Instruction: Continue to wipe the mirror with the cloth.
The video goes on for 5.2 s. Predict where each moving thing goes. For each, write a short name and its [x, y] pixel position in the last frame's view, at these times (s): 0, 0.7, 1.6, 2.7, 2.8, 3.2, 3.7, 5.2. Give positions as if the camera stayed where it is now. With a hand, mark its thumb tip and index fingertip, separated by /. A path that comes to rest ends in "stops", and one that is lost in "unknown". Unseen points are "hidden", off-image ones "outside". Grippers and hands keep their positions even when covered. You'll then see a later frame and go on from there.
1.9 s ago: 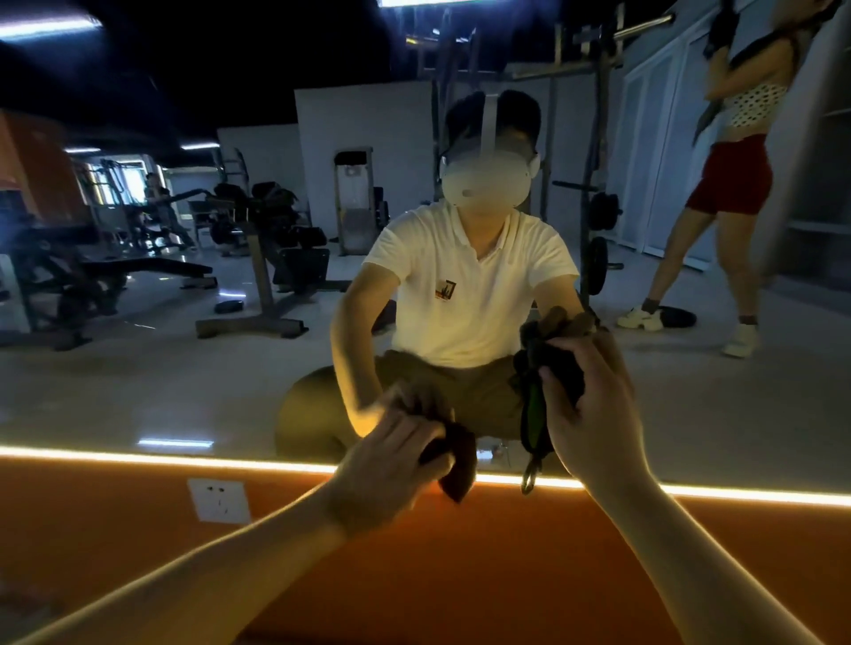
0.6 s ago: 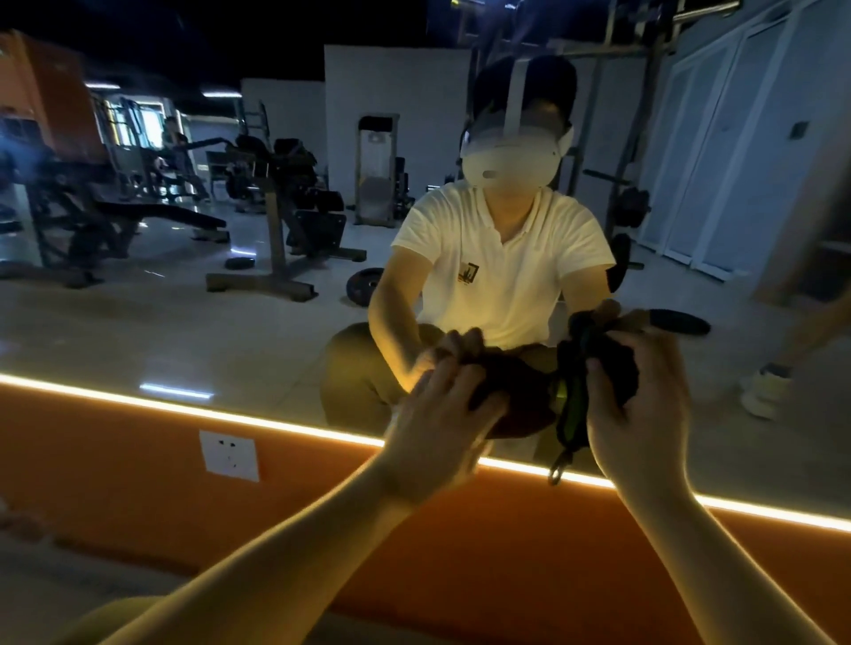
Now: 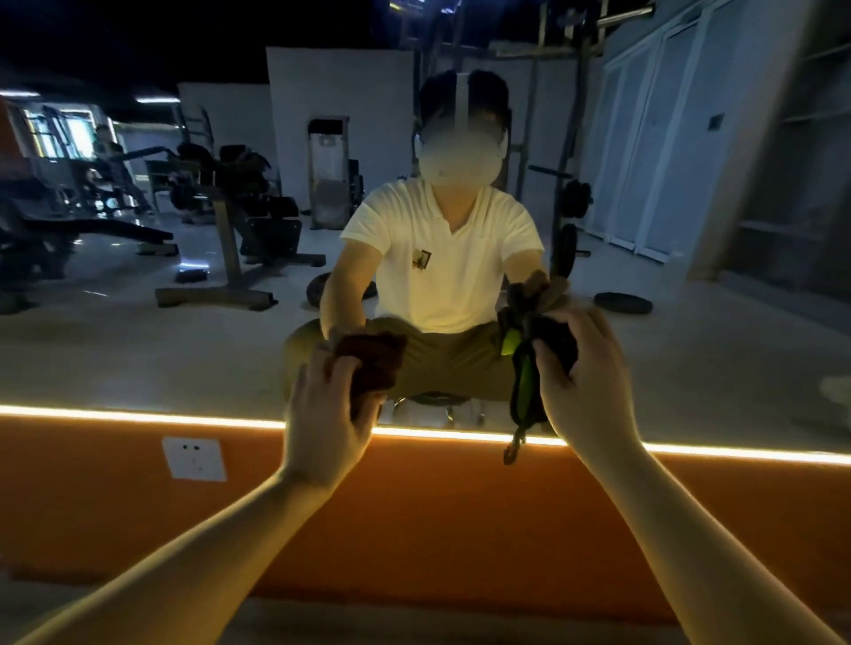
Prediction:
dark red cloth: [372, 364] [538, 384] [497, 263] [605, 410] [583, 397] [644, 283] [599, 179] [717, 429]
black and green cloth: [539, 372] [675, 366] [690, 356] [690, 354] [687, 354] [715, 357] [712, 358] [846, 367]
left hand: [371, 390]/[355, 360] [514, 411]/[523, 381] [485, 291]/[476, 246] [572, 430]/[612, 396] [548, 406]/[594, 372] [619, 321]/[639, 257] [596, 216]/[587, 150] [697, 444]/[717, 410]
right hand: [538, 343]/[541, 325] [686, 339]/[688, 322] [691, 333]/[698, 316] [694, 335]/[695, 318] [691, 335]/[693, 317] [723, 338]/[725, 317] [718, 340]/[724, 320] outside

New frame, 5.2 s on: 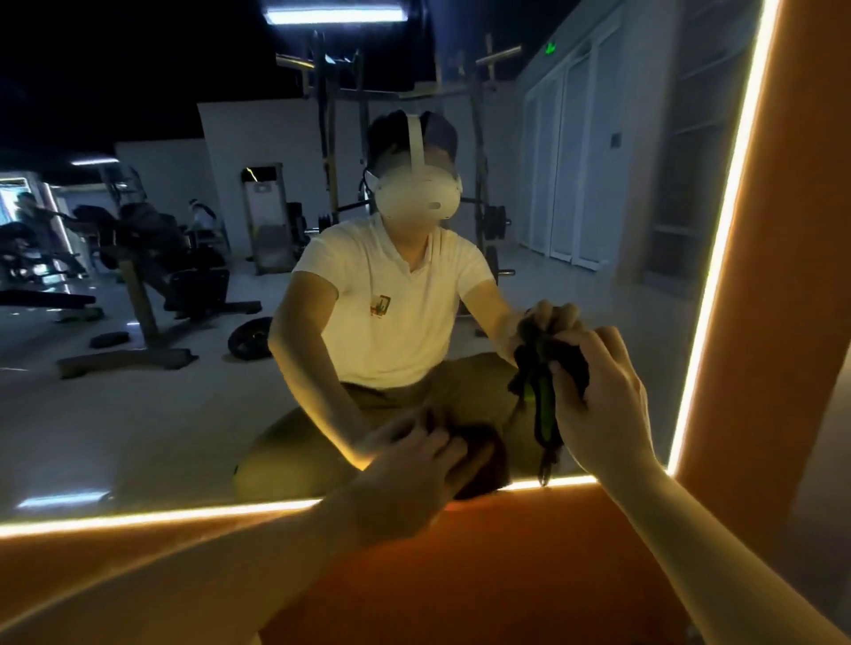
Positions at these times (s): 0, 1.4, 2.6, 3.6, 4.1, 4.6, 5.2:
dark red cloth: [479, 460] [544, 477] [665, 391] [509, 385] [454, 446] [456, 446] [687, 231]
black and green cloth: [552, 386] [642, 394] [747, 366] [602, 450] [435, 539] [402, 511] [359, 343]
left hand: [457, 480]/[481, 440] [518, 506]/[553, 456] [638, 429]/[657, 370] [504, 405]/[511, 375] unknown
right hand: [557, 366]/[555, 344] [643, 362]/[645, 346] [760, 335]/[770, 317] [607, 404]/[596, 368] [476, 386]/[445, 403] [469, 402]/[452, 389] [670, 242]/[678, 242]

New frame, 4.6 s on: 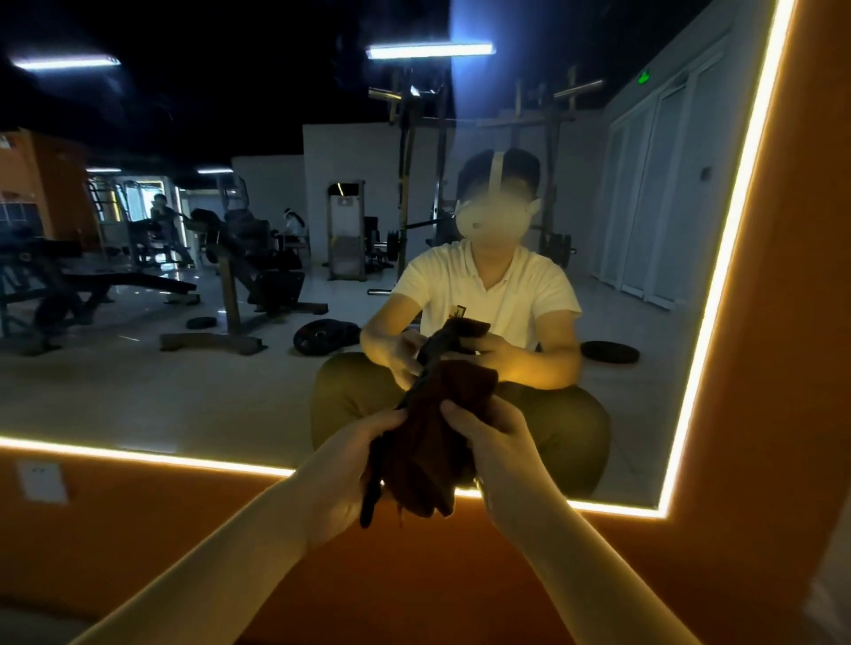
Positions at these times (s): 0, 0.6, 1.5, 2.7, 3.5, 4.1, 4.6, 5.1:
dark red cloth: [429, 439] [680, 280] [666, 309] [623, 187] [708, 145] [494, 39] outside [563, 55]
black and green cloth: [374, 481] [369, 344] [398, 359] [392, 248] [415, 205] [411, 210] [389, 166] [463, 155]
left hand: [418, 408]/[441, 403] [380, 356]/[364, 337] [424, 384]/[392, 348] [398, 260]/[383, 219] [414, 227]/[411, 176] [409, 223]/[414, 185] [392, 177]/[390, 142] [459, 163]/[463, 131]
right hand: [447, 405]/[437, 393] [659, 288]/[674, 288] [651, 324]/[677, 319] [624, 207]/[630, 198] [648, 155]/[658, 153] [508, 100]/[508, 32] [470, 52]/outside [568, 106]/[563, 44]

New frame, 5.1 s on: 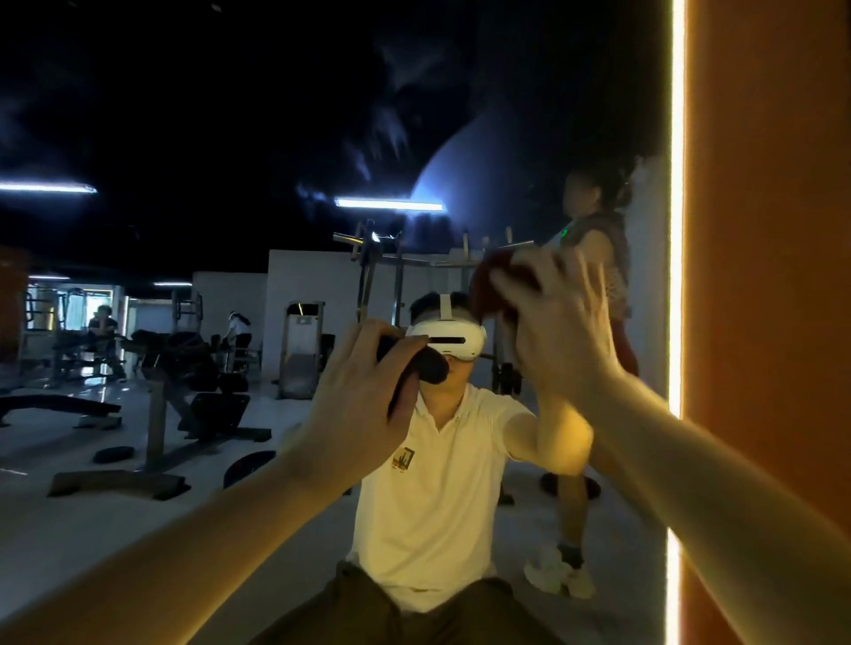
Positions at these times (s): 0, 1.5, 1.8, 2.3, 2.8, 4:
dark red cloth: [503, 281] [511, 245] [461, 286] [433, 264] [443, 260] [539, 187]
black and green cloth: [414, 364] [422, 312] [401, 280] [375, 278] [384, 297] [435, 308]
left hand: [409, 373]/[413, 341] [412, 323]/[413, 285] [391, 286]/[389, 255] [371, 284]/[374, 254] [383, 298]/[387, 271] [440, 318]/[431, 289]
right hand: [510, 319]/[501, 275] [518, 279]/[516, 229] [473, 320]/[462, 272] [432, 306]/[410, 257] [451, 299]/[436, 252] [542, 225]/[549, 185]

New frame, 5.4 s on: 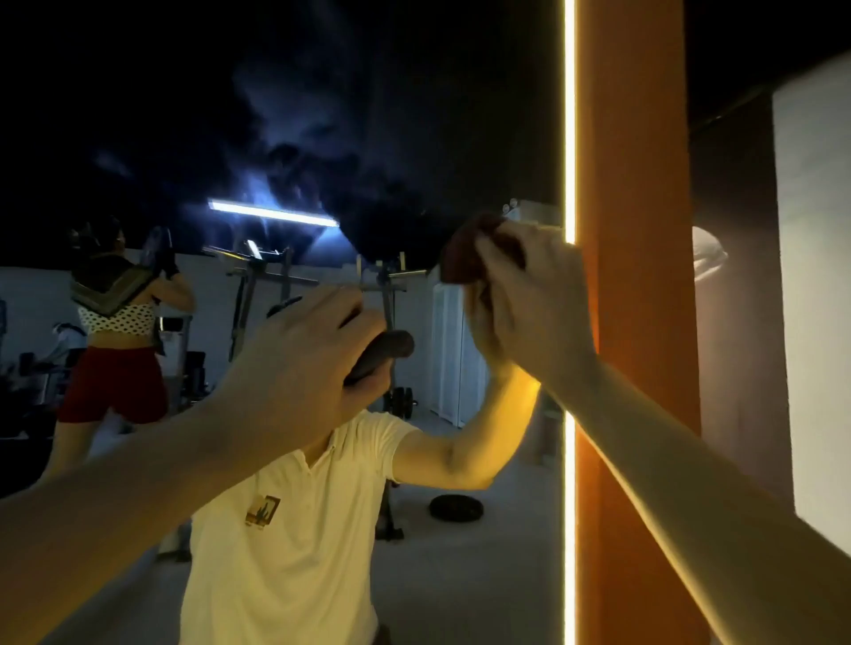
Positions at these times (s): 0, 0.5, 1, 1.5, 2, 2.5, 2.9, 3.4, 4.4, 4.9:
dark red cloth: [477, 251] [476, 218] [474, 185] [436, 179] [393, 240] [344, 193] outside outside outside outside
black and green cloth: [375, 350] [360, 283] [346, 222] [293, 158] [257, 131] [202, 36] [187, 20] outside [321, 35] [322, 17]

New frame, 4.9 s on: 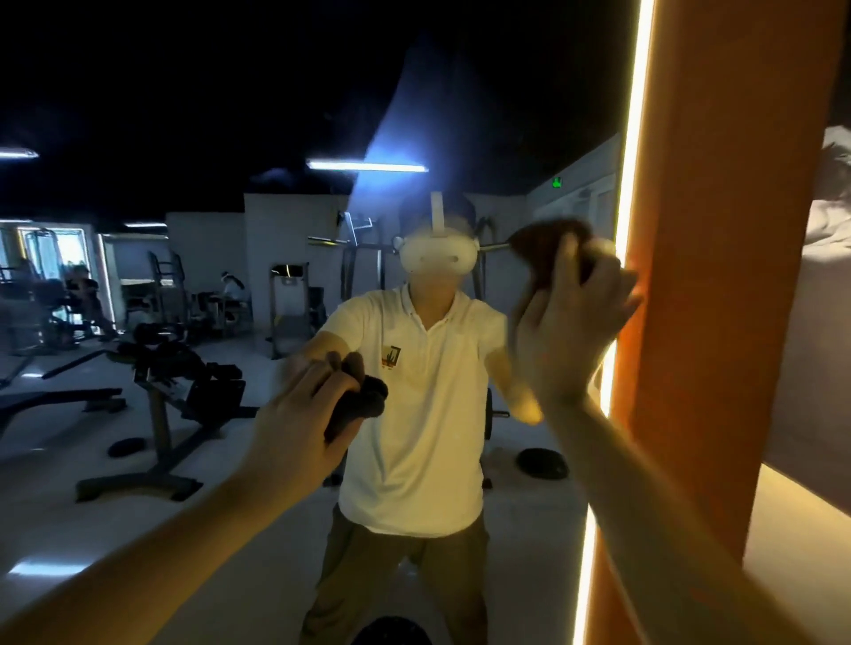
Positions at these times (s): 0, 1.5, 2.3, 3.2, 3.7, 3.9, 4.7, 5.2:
dark red cloth: [551, 250] [350, 216] [375, 258] [346, 172] [358, 199] [434, 28] [285, 181] [246, 196]
black and green cloth: [356, 403] [326, 291] [343, 286] [316, 236] [303, 236] [299, 241] [280, 244] [204, 235]
left hand: [364, 410]/[347, 392] [344, 299]/[305, 207] [362, 292]/[324, 201] [344, 247]/[298, 146] [329, 246]/[286, 145] [322, 260]/[278, 144] [317, 262]/[274, 180] [237, 242]/[198, 215]
right hand: [554, 275]/[567, 241] [378, 251]/[369, 198] [391, 288]/[380, 245] [362, 206]/[357, 159] [372, 231]/[357, 189] [455, 53]/[462, 1] [287, 194]/[288, 164] [261, 216]/[241, 181]

